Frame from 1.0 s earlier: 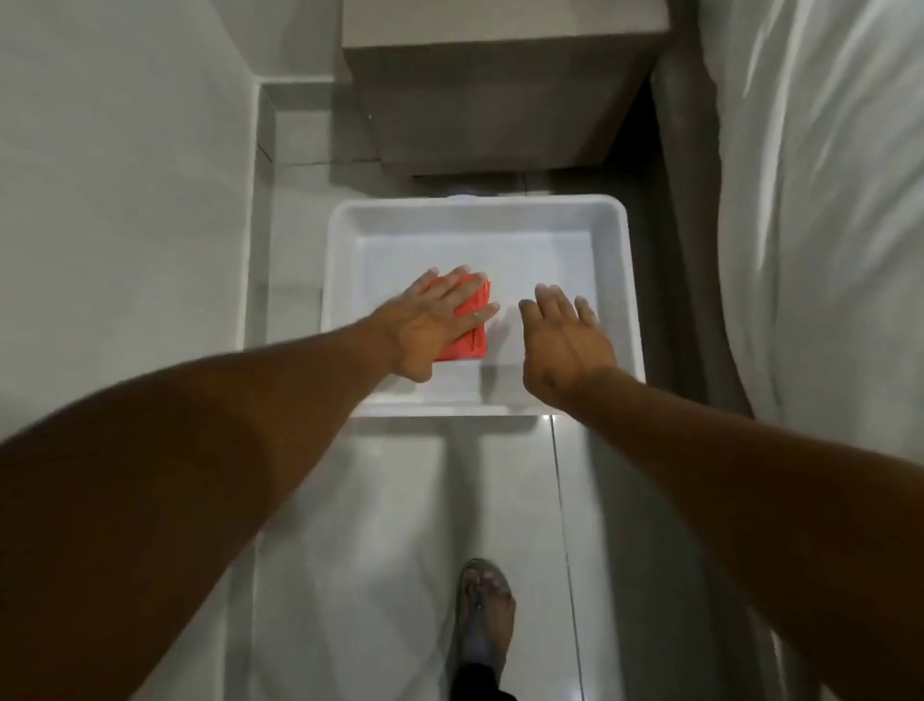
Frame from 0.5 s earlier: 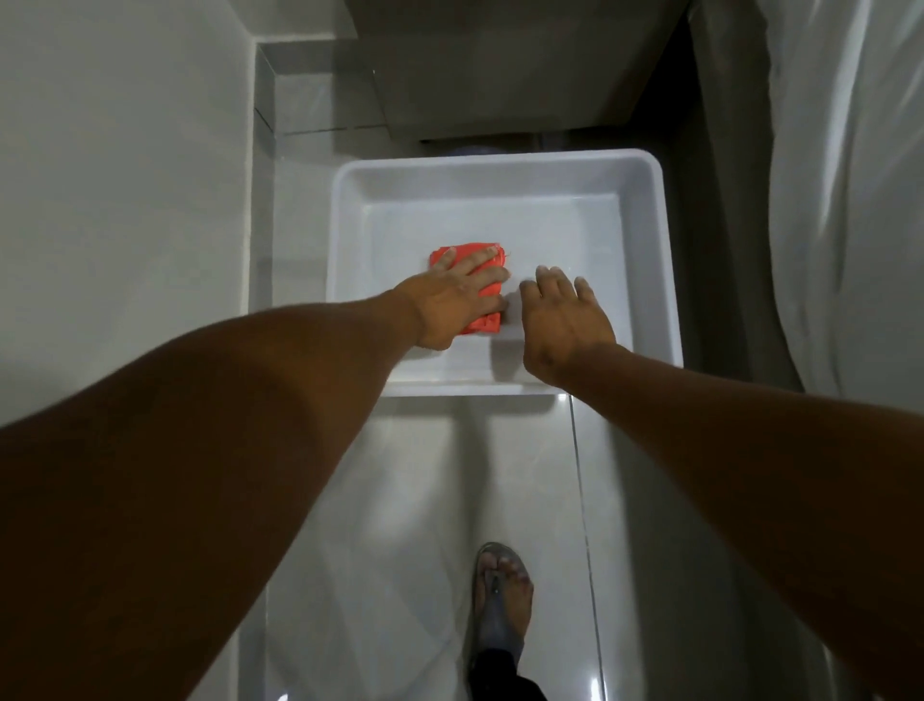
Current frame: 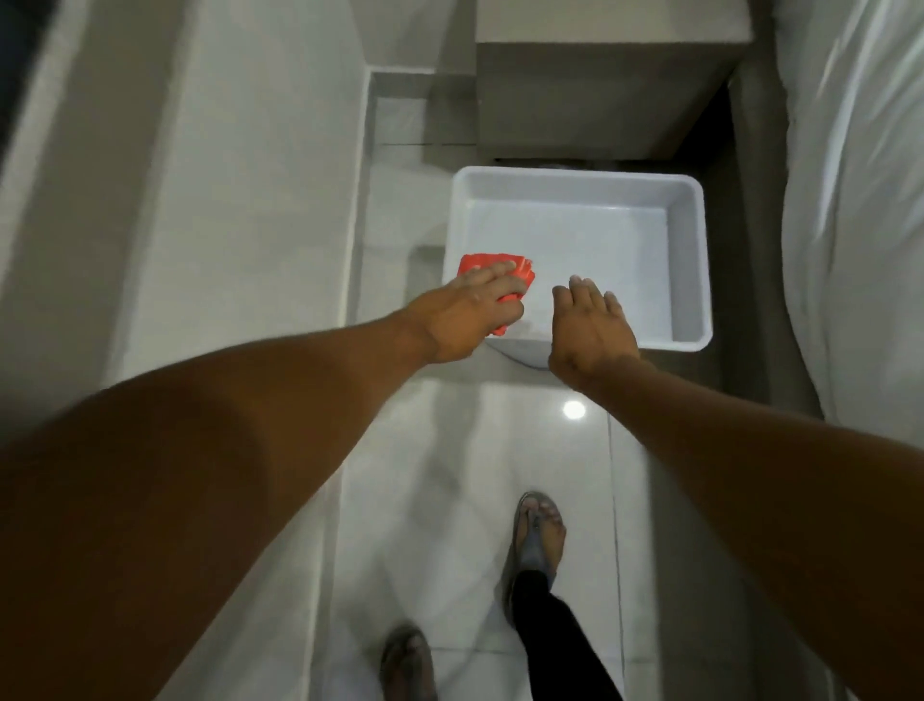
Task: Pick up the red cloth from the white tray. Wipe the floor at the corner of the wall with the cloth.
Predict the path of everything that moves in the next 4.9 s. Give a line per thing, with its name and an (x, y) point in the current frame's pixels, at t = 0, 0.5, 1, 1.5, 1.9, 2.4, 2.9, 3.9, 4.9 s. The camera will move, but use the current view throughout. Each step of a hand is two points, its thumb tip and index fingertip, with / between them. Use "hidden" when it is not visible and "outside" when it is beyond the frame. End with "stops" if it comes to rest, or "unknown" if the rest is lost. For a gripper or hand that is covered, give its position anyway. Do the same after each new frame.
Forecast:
red cloth: (494, 289) (386, 533) (353, 555) (355, 562) (356, 558) (360, 516) (360, 495) (365, 452) (365, 397)
left hand: (480, 322)/(509, 316) (387, 563)/(404, 547) (359, 581)/(366, 577) (372, 571)/(369, 541) (369, 563)/(367, 535) (365, 525)/(356, 504) (364, 499)/(358, 476) (370, 463)/(366, 435) (368, 410)/(370, 379)
right hand: (571, 340)/(564, 293) (445, 541)/(438, 500) (427, 546)/(422, 512) (423, 530)/(431, 487) (426, 528)/(431, 486) (428, 521)/(428, 478) (433, 502)/(431, 461) stops

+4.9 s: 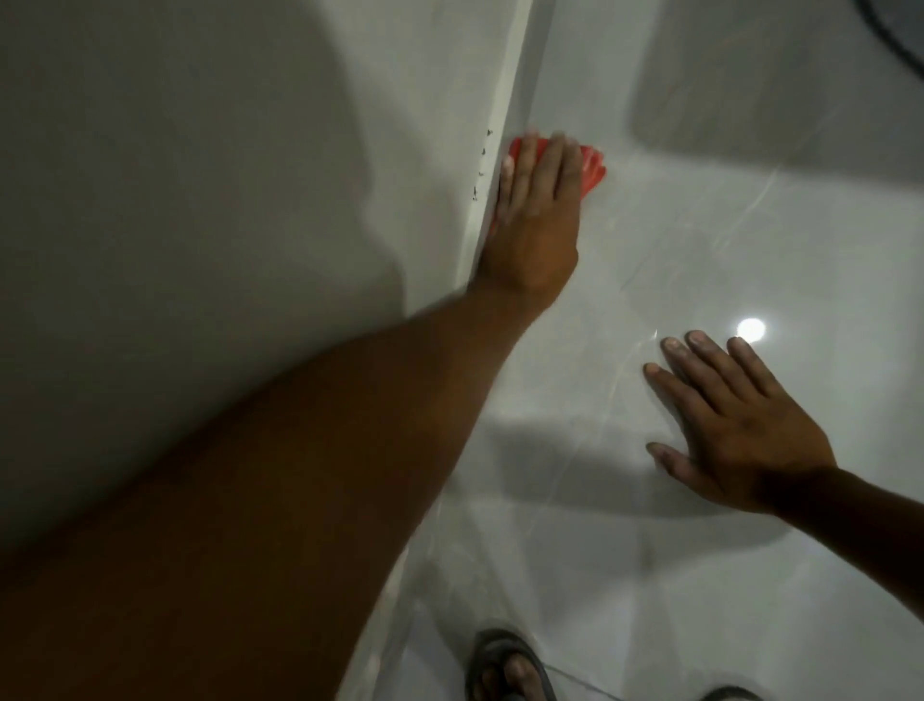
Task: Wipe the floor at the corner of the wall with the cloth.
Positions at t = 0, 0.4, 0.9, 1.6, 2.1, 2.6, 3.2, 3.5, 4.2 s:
red cloth: (549, 181) (544, 227) (567, 154) (523, 321) (541, 251) (495, 434) (565, 130) (574, 91) (570, 216)
left hand: (550, 213)/(569, 135) (578, 236)/(551, 180) (587, 176)/(590, 111) (558, 336)/(544, 285) (570, 263)/(565, 212) (524, 440)/(523, 413) (569, 154)/(600, 81) (595, 96)/(605, 44) (577, 241)/(616, 187)

